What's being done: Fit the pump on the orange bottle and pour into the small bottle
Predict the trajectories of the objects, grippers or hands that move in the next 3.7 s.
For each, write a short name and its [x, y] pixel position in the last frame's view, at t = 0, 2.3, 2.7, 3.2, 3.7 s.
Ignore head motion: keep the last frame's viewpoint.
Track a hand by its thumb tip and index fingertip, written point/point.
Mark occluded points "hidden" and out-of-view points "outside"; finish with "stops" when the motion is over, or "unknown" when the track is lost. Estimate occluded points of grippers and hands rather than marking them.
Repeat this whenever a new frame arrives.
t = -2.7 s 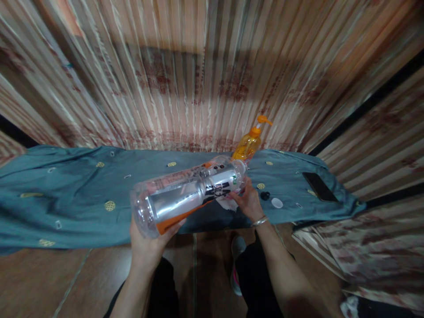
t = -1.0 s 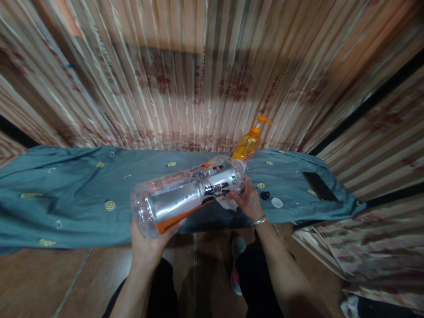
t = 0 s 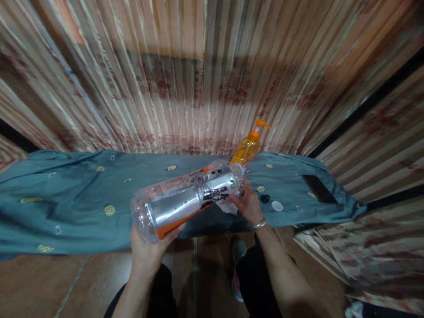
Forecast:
left hand: [182, 219]/[160, 208] [180, 222]/[154, 211] [182, 225]/[152, 210] [182, 224]/[151, 205] [185, 223]/[155, 202]

